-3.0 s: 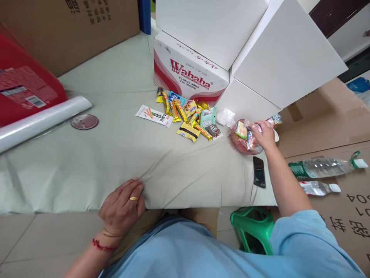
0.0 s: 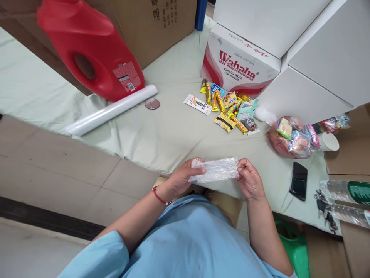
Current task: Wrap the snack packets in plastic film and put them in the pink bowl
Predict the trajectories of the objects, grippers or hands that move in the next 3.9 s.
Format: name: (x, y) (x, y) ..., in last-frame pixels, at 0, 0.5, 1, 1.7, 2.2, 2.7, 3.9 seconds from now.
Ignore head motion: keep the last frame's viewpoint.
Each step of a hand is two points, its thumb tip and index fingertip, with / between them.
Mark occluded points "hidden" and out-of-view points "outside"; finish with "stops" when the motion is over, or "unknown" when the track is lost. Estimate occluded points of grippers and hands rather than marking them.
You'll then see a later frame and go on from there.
clear plastic sleeve bag: (216, 170) (278, 132) hidden hidden hidden hidden hidden
small white wad of plastic film: hidden (180, 169) (190, 168) (204, 163) (201, 164) (203, 165) (210, 171)
left hand: (208, 172)/(204, 168) (178, 153)/(194, 161) (188, 166)/(183, 164) (204, 173)/(201, 173) (200, 172)/(198, 175) (199, 172)/(199, 176) (204, 169)/(201, 175)
right hand: (237, 168)/(240, 169) (287, 137)/(294, 138) unknown

